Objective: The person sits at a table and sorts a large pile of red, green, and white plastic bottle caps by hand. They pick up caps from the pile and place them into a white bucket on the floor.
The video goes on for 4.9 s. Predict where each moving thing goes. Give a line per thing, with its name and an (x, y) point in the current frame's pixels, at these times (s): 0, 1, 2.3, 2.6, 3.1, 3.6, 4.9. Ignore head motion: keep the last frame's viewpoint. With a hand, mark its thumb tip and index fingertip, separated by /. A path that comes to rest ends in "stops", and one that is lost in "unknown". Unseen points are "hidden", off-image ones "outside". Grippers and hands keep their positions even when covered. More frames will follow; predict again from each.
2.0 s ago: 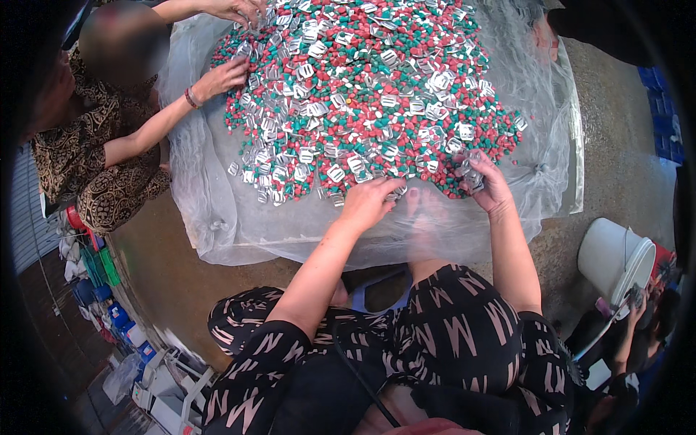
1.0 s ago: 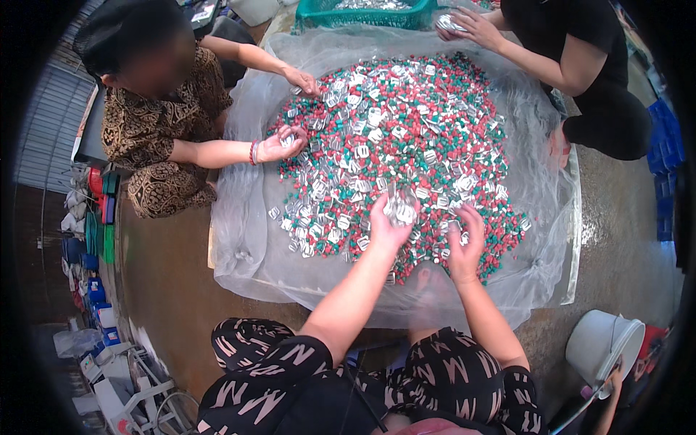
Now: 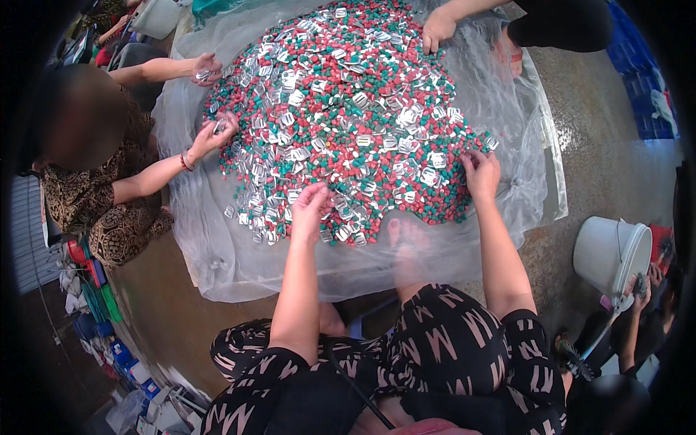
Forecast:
handful of silver metal buckles: hidden hidden (422, 174) (447, 175) (431, 180) (446, 184) (440, 189)
left hand: (324, 187)/(326, 182) (382, 194)/(380, 184) (363, 186)/(355, 186) (340, 185)/(335, 178) (361, 178)/(362, 170) (337, 168)/(342, 169) (345, 186)/(353, 183)
right hand: (463, 161)/(470, 153) (486, 151)/(494, 150) (410, 180)/(418, 172) (443, 160)/(444, 153) (414, 188)/(418, 175) (442, 174)/(447, 173) (429, 189)/(428, 179)

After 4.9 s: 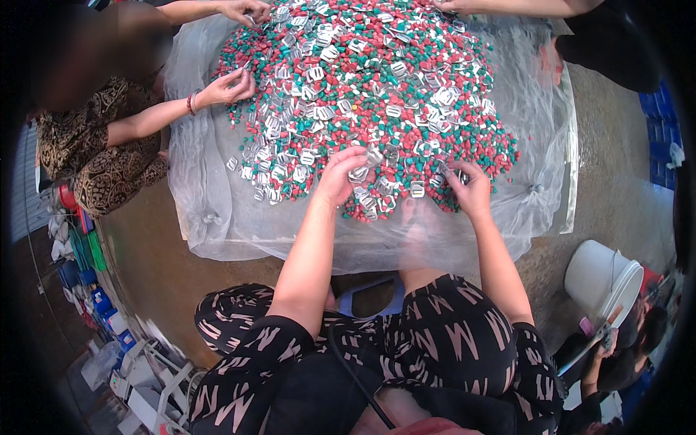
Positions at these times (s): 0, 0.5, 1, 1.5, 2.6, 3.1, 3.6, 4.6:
handful of silver metal buckles: (461, 177) (408, 169) (336, 4) hidden hidden hidden hidden hidden
handful of silver metal buckles: hidden hidden hidden hidden (506, 176) (502, 174) (491, 152) (424, 158)
left hand: (366, 154)/(373, 153) (391, 150)/(409, 139) (305, 5)/outside (245, 38)/(277, 28) (388, 178)/(391, 162) (395, 152)/(393, 144) (391, 169)/(388, 162) (342, 168)/(339, 161)
right hand: (449, 174)/(451, 164) (409, 172)/(413, 160) (473, 151)/(482, 133) (493, 160)/(498, 154) (493, 170)/(499, 171) (490, 169)/(499, 173) (499, 138)/(495, 144) (428, 146)/(419, 141)

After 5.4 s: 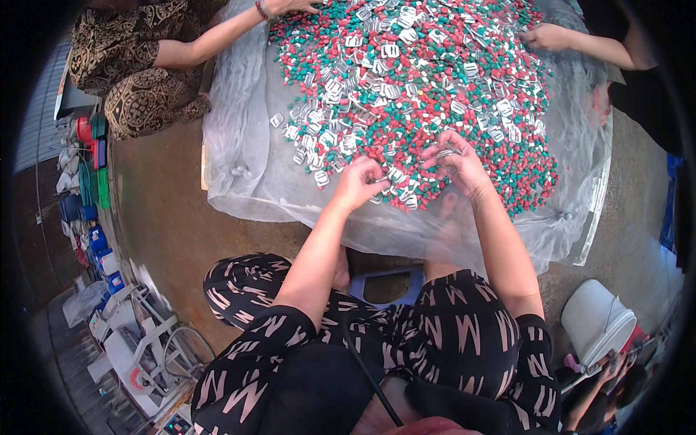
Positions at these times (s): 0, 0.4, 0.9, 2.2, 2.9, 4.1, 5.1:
handful of silver metal buckles: (447, 157) (416, 167) (442, 166) (419, 182) (450, 163) hidden hidden
left hand: (383, 184)/(379, 175) (371, 177)/(366, 166) (359, 178)/(357, 169) (385, 169)/(381, 157) (379, 141)/(393, 134) unknown
right hand: (441, 159)/(438, 143) (403, 179)/(404, 167) (435, 179)/(434, 168) (410, 187)/(408, 173) (451, 160)/(441, 149) (516, 159)/(529, 149) (422, 203)/(423, 196)

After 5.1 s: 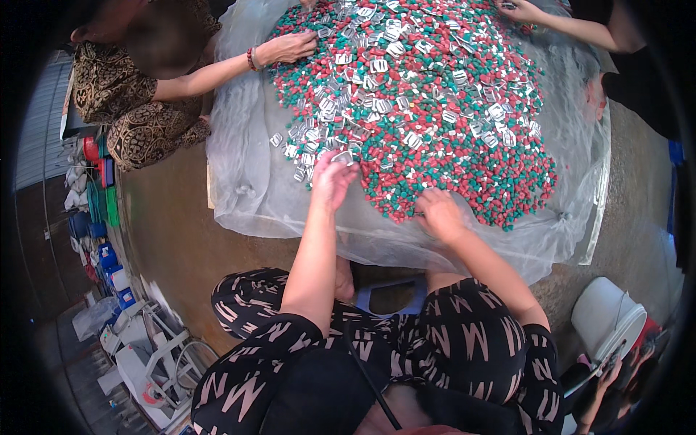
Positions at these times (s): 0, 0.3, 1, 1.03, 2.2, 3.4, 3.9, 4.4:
handful of silver metal buckles: (343, 159) (295, 166) (405, 131) (386, 118) (425, 118) (379, 118) (378, 133) (381, 129)
left hand: (345, 162)/(338, 150) (300, 160)/(295, 155) (416, 133)/(417, 128) (397, 117)/(397, 111) (439, 116)/(432, 110) (396, 123)/(389, 123) (390, 126)/(389, 121) (397, 134)/(395, 120)
right hand: (419, 214)/(420, 207) (448, 181)/(453, 178) (481, 170)/(482, 161) (482, 170)/(483, 162) (475, 149)/(483, 140) (475, 145)/(482, 145) (425, 163)/(437, 156) (486, 167)/(484, 155)

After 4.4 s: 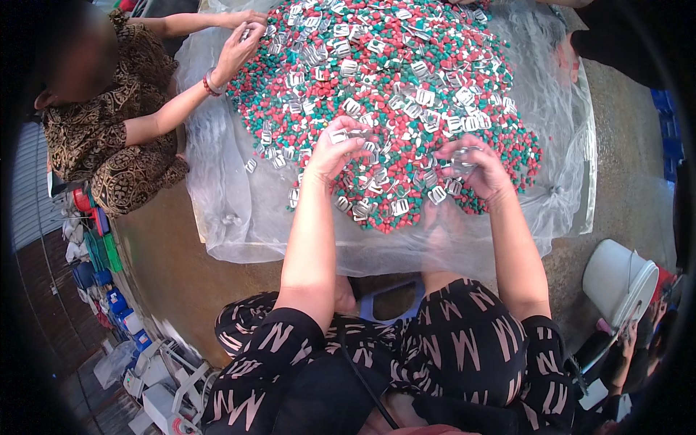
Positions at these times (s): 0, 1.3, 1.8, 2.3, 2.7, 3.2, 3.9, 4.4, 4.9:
handful of silver metal buckles: (348, 138) (407, 178) (362, 25) hidden hidden hidden hidden hidden hidden
left hand: (364, 140)/(360, 125) (392, 150)/(409, 145) (319, 20)/(344, 8) (274, 58)/(310, 51) (379, 156)/(379, 155) (401, 171)/(396, 160) (417, 170)/(411, 166) (422, 186)/(422, 181) (384, 166)/(376, 151)
right hand: (462, 155)/(458, 143) (402, 185)/(408, 154) (508, 144)/(511, 143) (502, 149)/(506, 147) (460, 169)/(469, 161) (480, 164)/(481, 156) (479, 163)/(481, 160) (472, 173)/(478, 170) (466, 173)/(472, 167)

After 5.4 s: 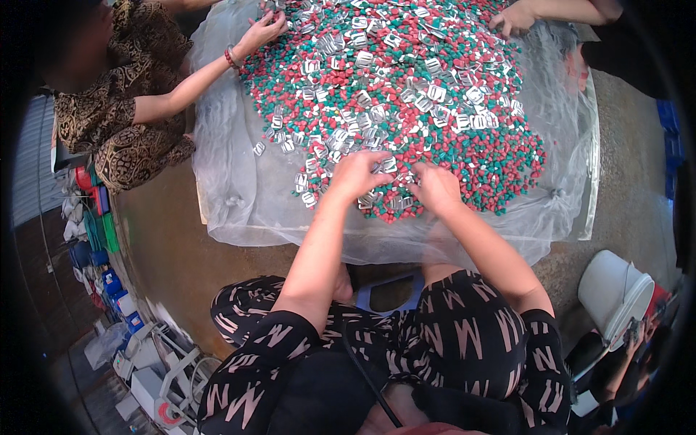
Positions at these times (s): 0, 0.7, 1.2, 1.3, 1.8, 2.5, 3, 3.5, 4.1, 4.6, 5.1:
handful of silver metal buckles: (420, 177) (460, 165) (489, 159) (478, 155) (493, 182) (482, 180) (487, 163) (454, 153) (421, 155) hidden hidden
left hand: (388, 177)/(386, 156) (358, 144)/(361, 124) (410, 155)/(402, 135) (413, 163)/(403, 139) (419, 194)/(418, 184) (439, 194)/(443, 179) (456, 179)/(460, 172) (433, 143)/(439, 134) (399, 136)/(429, 121) unknown
right hand: (411, 187)/(418, 176) (461, 166)/(451, 143) (474, 155)/(481, 149) (467, 156)/(480, 147) (482, 185)/(486, 176) (474, 187)/(481, 173) (488, 170)/(490, 158) (453, 157)/(466, 149) (420, 173)/(436, 134) (511, 140)/(524, 126) (478, 159)/(485, 152)

